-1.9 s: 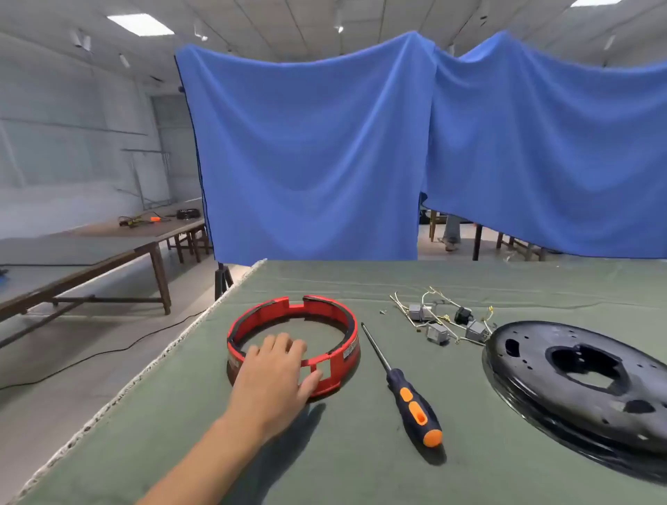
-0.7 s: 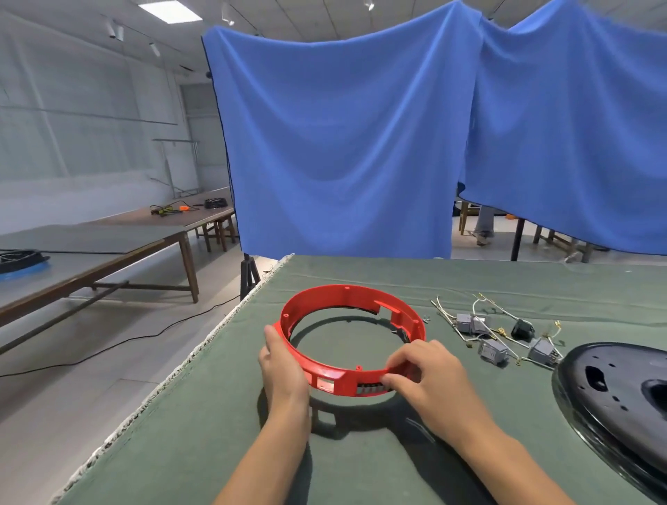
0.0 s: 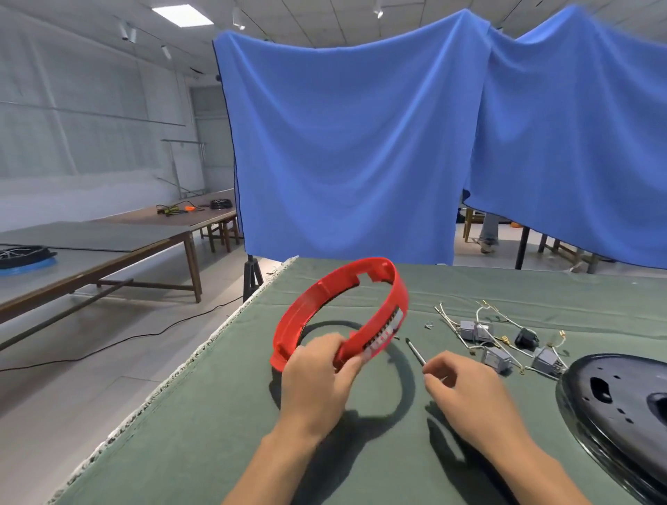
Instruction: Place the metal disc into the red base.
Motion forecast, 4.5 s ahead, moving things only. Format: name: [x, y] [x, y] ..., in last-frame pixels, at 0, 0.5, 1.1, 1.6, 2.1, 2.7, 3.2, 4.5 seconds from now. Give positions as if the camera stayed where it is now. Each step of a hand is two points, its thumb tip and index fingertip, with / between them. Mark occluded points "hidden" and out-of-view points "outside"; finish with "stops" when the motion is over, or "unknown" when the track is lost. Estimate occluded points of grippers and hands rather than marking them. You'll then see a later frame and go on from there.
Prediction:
red plastic ring base: [340, 315] [310, 310] [325, 355] [319, 358] [319, 358] [319, 358] [319, 358] [325, 371]
perforated metal disc: [623, 422] [623, 422] [623, 422] outside [604, 294] [493, 306] [464, 305] [361, 303]
left hand: [368, 348]/[349, 363] [259, 297]/[285, 326] [390, 369]/[365, 371] [471, 401]/[459, 392] [424, 364]/[434, 387] [412, 339]/[415, 329] [383, 336]/[372, 310] [261, 312]/[275, 316]
right hand: [425, 378]/[423, 383] [420, 380]/[419, 387] [445, 368]/[438, 372] [572, 430]/[637, 407] [549, 300]/[556, 254] [590, 316]/[519, 299] [513, 354]/[506, 339] [441, 308]/[439, 320]

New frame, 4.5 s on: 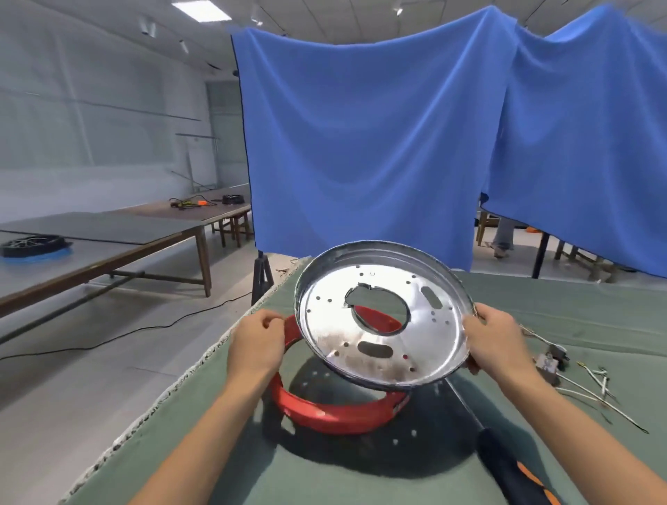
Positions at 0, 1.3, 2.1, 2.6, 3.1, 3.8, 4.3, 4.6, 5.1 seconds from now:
red plastic ring base: [339, 380] [378, 420] [355, 372] [357, 373] [363, 385] [382, 418] [384, 411] [361, 387] [369, 377]
perforated metal disc: [384, 314] [389, 338] [436, 296] [404, 305] [398, 314] [381, 337] [412, 338] [415, 330] [415, 305]
left hand: [275, 316]/[289, 321] [294, 348]/[296, 370] [283, 328]/[293, 331] [292, 326]/[294, 332] [296, 357]/[288, 345] [292, 345]/[299, 330] [313, 351]/[317, 351] [298, 317]/[304, 311] [294, 316]/[306, 313]
right hand: [467, 321]/[465, 334] [468, 330]/[472, 342] [481, 345]/[472, 356] [482, 337]/[477, 336] [481, 321]/[482, 334] [457, 316]/[451, 333] [472, 329]/[470, 334] [477, 329]/[476, 341] [471, 330]/[469, 341]

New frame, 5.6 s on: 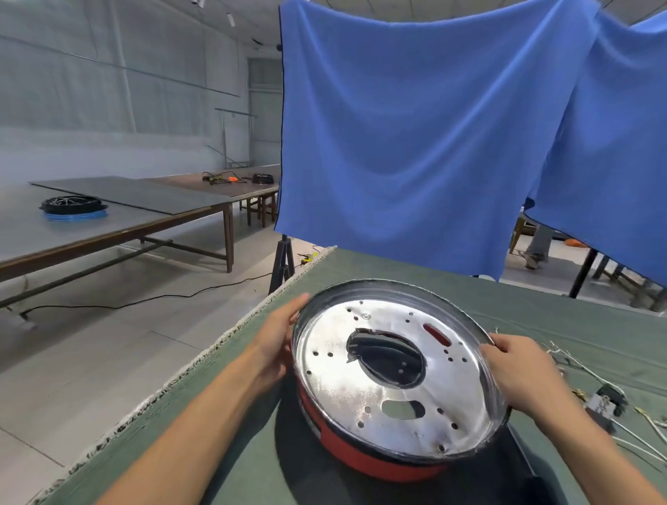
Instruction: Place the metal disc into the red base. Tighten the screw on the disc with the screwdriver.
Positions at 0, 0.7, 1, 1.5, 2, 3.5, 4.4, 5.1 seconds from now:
red plastic ring base: [375, 458] [382, 461] [385, 467] [384, 470] [383, 474] [389, 484] stops
left hand: [315, 301]/[331, 320] [320, 322]/[323, 329] [304, 340]/[303, 330] [304, 358]/[332, 324] [295, 362]/[313, 344] [303, 345]/[329, 298] [456, 399]/[446, 369] [454, 400]/[453, 357]
right hand: [487, 350]/[497, 365] [500, 367]/[494, 374] [494, 371]/[491, 373] [448, 349]/[448, 319] [470, 356]/[452, 329] [496, 348]/[485, 339] [494, 343]/[492, 347] [483, 352]/[474, 352]

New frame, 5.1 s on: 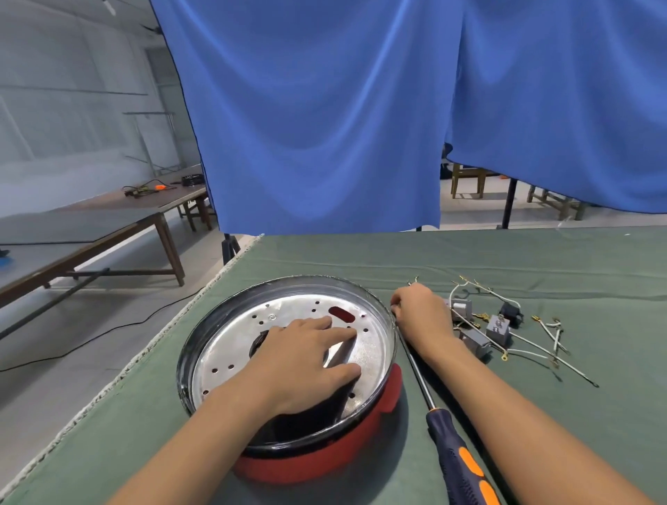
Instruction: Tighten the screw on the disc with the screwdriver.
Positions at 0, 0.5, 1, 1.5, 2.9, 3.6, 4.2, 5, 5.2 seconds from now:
navy and orange screwdriver: [446, 432] [446, 432] [446, 432] [446, 432] [458, 457] [373, 280] [402, 280] [410, 283] [408, 285]
small screw: hidden hidden [393, 287] [324, 297] hidden hidden [268, 243] [274, 243] [274, 236]
left hand: [359, 360]/[359, 318] [343, 345]/[347, 331] [336, 331]/[346, 321] [314, 289]/[342, 302] [318, 300]/[335, 307] [249, 241]/[264, 237] [274, 241]/[284, 239] [275, 239]/[290, 239] [269, 233]/[290, 234]
right hand: [401, 303]/[395, 304] [406, 311]/[404, 305] [393, 284]/[390, 286] [322, 298]/[323, 300] [430, 430]/[455, 428] [353, 291]/[370, 282] [391, 295]/[393, 280] [400, 293]/[399, 278] [396, 292]/[399, 295]

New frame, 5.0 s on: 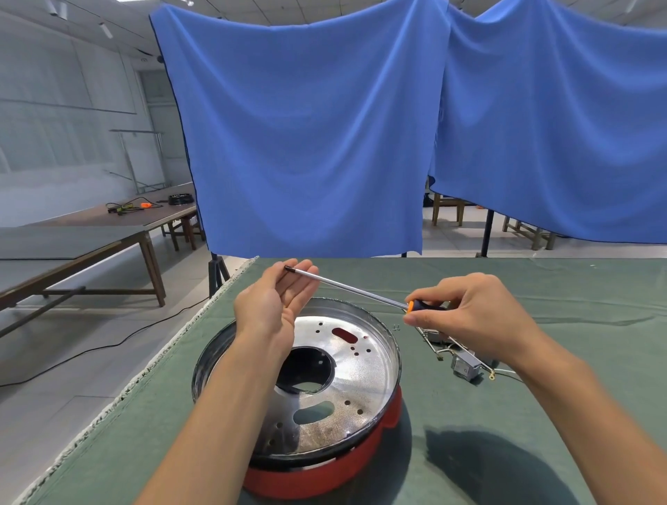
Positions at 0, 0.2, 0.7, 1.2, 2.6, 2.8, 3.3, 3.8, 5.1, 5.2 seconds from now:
red plastic ring base: [315, 479] [315, 479] [315, 479] [315, 479] [315, 479] [315, 479] [315, 479] [315, 479] [306, 504] [287, 497]
perforated metal disc: [298, 380] [298, 380] [298, 380] [298, 380] [336, 391] [340, 387] [364, 386] [353, 413] [350, 401] [346, 398]
navy and orange screwdriver: [412, 306] [411, 308] [381, 299] [397, 292] [373, 289] [381, 288] [398, 274] [401, 279] [400, 288] [402, 287]
small screw: [286, 268] [286, 261] [250, 248] [253, 275] [260, 314] [266, 310] [276, 293] [278, 308] [272, 335] [273, 333]
left hand: [286, 264]/[300, 264] [281, 259]/[301, 260] [291, 253]/[312, 260] [300, 270]/[322, 274] [255, 342]/[265, 364] [244, 347]/[260, 356] [275, 339]/[288, 337] [249, 360]/[262, 357] [259, 377]/[252, 382] [255, 371]/[244, 372]
right hand: [403, 316]/[402, 302] [400, 314]/[402, 317] [429, 258]/[437, 281] [414, 258]/[391, 291] [384, 264]/[380, 268] [392, 263]/[388, 270] [416, 249]/[406, 261] [417, 253]/[410, 272] [414, 262]/[413, 280] [416, 261]/[416, 278]

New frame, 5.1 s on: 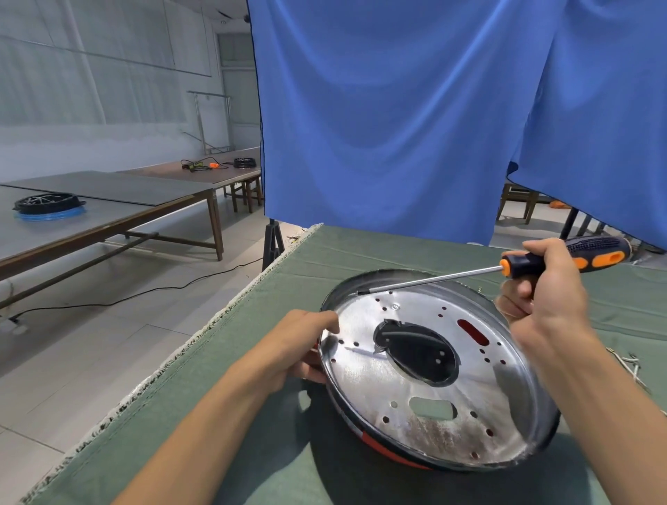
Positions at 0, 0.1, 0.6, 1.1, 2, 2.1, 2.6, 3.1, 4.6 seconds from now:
red plastic ring base: [391, 453] [372, 442] [367, 229] [396, 418] [390, 417] [390, 415] [392, 410] stops
perforated metal disc: [436, 370] [432, 366] [417, 351] [405, 336] [406, 340] [405, 340] [406, 337] [411, 326] [404, 338]
navy and orange screwdriver: [507, 267] [509, 266] [517, 258] [497, 275] [454, 246] [444, 242] [446, 248] [458, 244] [434, 252]
small screw: [353, 295] [354, 293] [349, 295] [353, 312] [336, 314] [329, 311] [330, 311] [336, 294] [322, 331]
left hand: [338, 332]/[332, 334] [334, 325]/[325, 324] [320, 293]/[310, 281] [308, 307]/[304, 322] [309, 314]/[291, 327] [310, 315]/[292, 328] [311, 312]/[312, 318] [318, 297]/[324, 294] [310, 303]/[319, 302]
right hand: [519, 244]/[518, 261] [523, 242]/[522, 260] [537, 231]/[530, 254] [511, 251]/[504, 268] [464, 217]/[451, 239] [455, 212]/[442, 232] [454, 220]/[447, 238] [472, 215]/[469, 231] [442, 224]/[432, 246]

